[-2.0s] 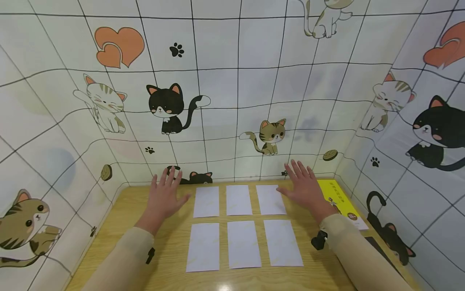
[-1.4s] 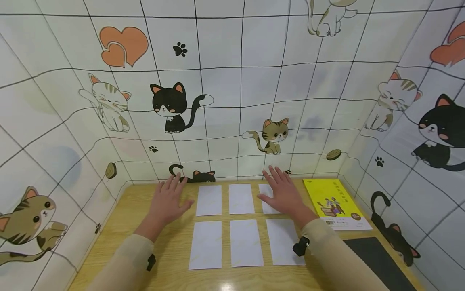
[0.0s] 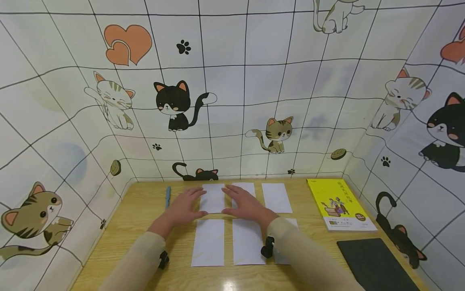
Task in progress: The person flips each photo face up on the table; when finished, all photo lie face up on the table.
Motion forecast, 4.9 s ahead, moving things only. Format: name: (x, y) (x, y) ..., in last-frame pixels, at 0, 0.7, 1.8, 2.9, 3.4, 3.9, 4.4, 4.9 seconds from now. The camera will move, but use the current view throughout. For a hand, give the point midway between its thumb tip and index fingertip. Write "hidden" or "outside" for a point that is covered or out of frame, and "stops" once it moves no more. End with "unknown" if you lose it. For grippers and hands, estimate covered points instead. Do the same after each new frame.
right hand: (225, 200) (217, 206) (217, 207) (217, 208) (217, 208) (217, 208) (217, 207) (219, 203)

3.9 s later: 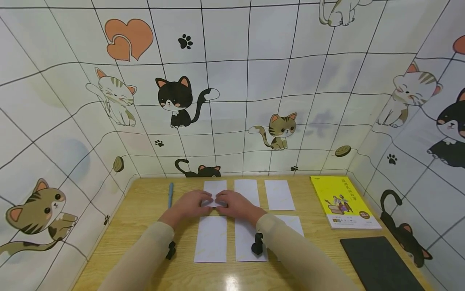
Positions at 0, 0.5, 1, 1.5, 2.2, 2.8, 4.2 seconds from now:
left hand: (215, 205) (214, 205) (215, 201) (215, 196) (214, 188) (212, 179) (218, 197)
right hand: (219, 205) (219, 204) (222, 200) (221, 194) (222, 187) (220, 178) (227, 168)

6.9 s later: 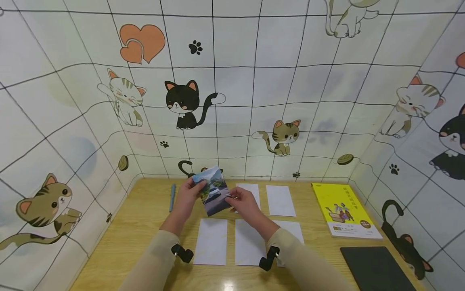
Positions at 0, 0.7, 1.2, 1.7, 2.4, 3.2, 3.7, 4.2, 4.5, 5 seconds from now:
left hand: (208, 181) (212, 184) (208, 183) (206, 186) (207, 188) (209, 192) stops
right hand: (229, 198) (226, 186) (230, 181) (229, 185) (231, 187) (230, 191) stops

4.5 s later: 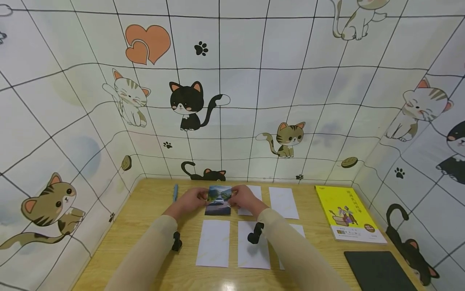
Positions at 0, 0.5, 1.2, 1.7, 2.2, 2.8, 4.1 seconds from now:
left hand: (211, 197) (211, 196) (219, 196) (240, 202) (249, 205) (251, 206) (252, 210)
right hand: (232, 195) (233, 195) (245, 197) (255, 203) (259, 206) stops

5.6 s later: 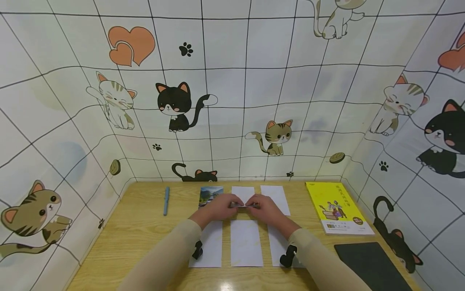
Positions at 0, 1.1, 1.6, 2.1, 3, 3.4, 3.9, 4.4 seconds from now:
left hand: (244, 207) (243, 201) (244, 199) (243, 196) (244, 186) (244, 185) (243, 188) (245, 197)
right hand: (249, 208) (248, 201) (249, 198) (248, 195) (249, 184) (249, 181) (249, 179) (250, 177)

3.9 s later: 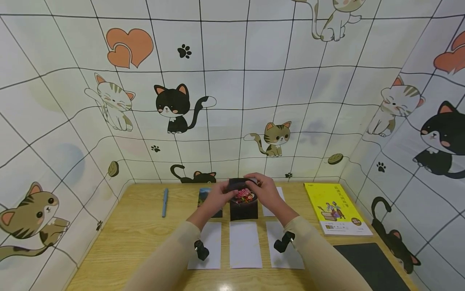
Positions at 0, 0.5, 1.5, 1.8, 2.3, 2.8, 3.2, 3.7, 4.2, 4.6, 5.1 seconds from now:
dark photo of a food dish: (243, 199) (243, 198) (242, 195) (237, 193) (235, 194) (237, 194) (237, 191) (232, 191) (232, 193) (237, 200) (241, 195)
left hand: (242, 189) (244, 198) (237, 195) (231, 187) (230, 185) (232, 190) (230, 189) (227, 183) (231, 182) (236, 188) (234, 189)
right hand: (248, 180) (248, 178) (255, 181) (256, 187) (255, 190) (258, 184) (259, 186) (252, 200) (246, 206) (245, 199) (249, 192)

